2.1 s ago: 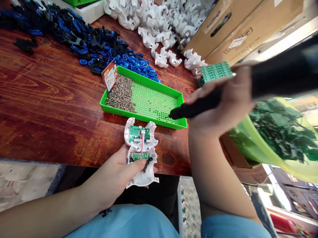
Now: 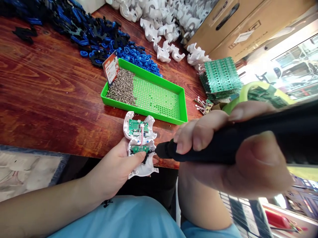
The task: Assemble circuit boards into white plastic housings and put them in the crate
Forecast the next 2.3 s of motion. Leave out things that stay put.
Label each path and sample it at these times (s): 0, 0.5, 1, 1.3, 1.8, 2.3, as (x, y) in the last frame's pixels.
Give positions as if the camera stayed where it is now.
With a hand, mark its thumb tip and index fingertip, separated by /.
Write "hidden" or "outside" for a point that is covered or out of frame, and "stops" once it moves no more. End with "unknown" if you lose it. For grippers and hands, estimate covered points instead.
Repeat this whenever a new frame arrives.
black electric screwdriver: hidden (254, 87) (245, 45) (244, 44) (213, 74) hidden

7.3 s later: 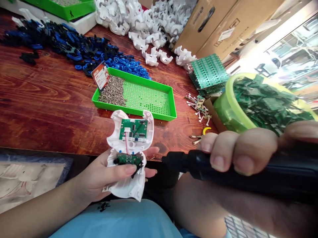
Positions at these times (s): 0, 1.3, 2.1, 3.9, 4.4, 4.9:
black electric screwdriver: (243, 171) hidden (225, 40) hidden hidden (216, 94)
white plastic housing with circuit boards: (129, 153) (131, 63) (139, 147) (139, 140) stops
left hand: (138, 166)/(146, 147) (111, 69)/(138, 67) (149, 161)/(150, 149) (149, 149)/(150, 130) (150, 149)/(152, 130) (148, 150)/(150, 138)

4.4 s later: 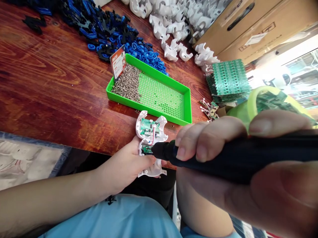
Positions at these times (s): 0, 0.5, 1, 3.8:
black electric screwdriver: hidden (269, 114) (274, 50) (284, 190)
white plastic housing with circuit boards: (151, 145) (152, 144) (153, 144) (154, 162)
left hand: (166, 157)/(168, 135) (162, 158)/(163, 142) (164, 160)/(165, 144) (161, 177)/(163, 154)

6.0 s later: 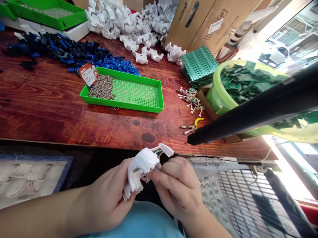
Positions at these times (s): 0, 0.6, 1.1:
white plastic housing with circuit boards: (144, 167) (157, 160) (179, 170)
left hand: (132, 184)/(142, 177) (141, 173)/(158, 162) (154, 176)/(180, 165)
right hand: (157, 173)/(149, 172) (170, 166)/(173, 162) (183, 174)/(191, 152)

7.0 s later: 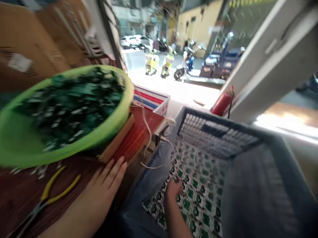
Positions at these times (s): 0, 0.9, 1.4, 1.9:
left hand: (105, 185)/(126, 165) outside unknown
right hand: (169, 170)/(173, 168) (76, 124)/(84, 121) (79, 103)/(73, 108) unknown

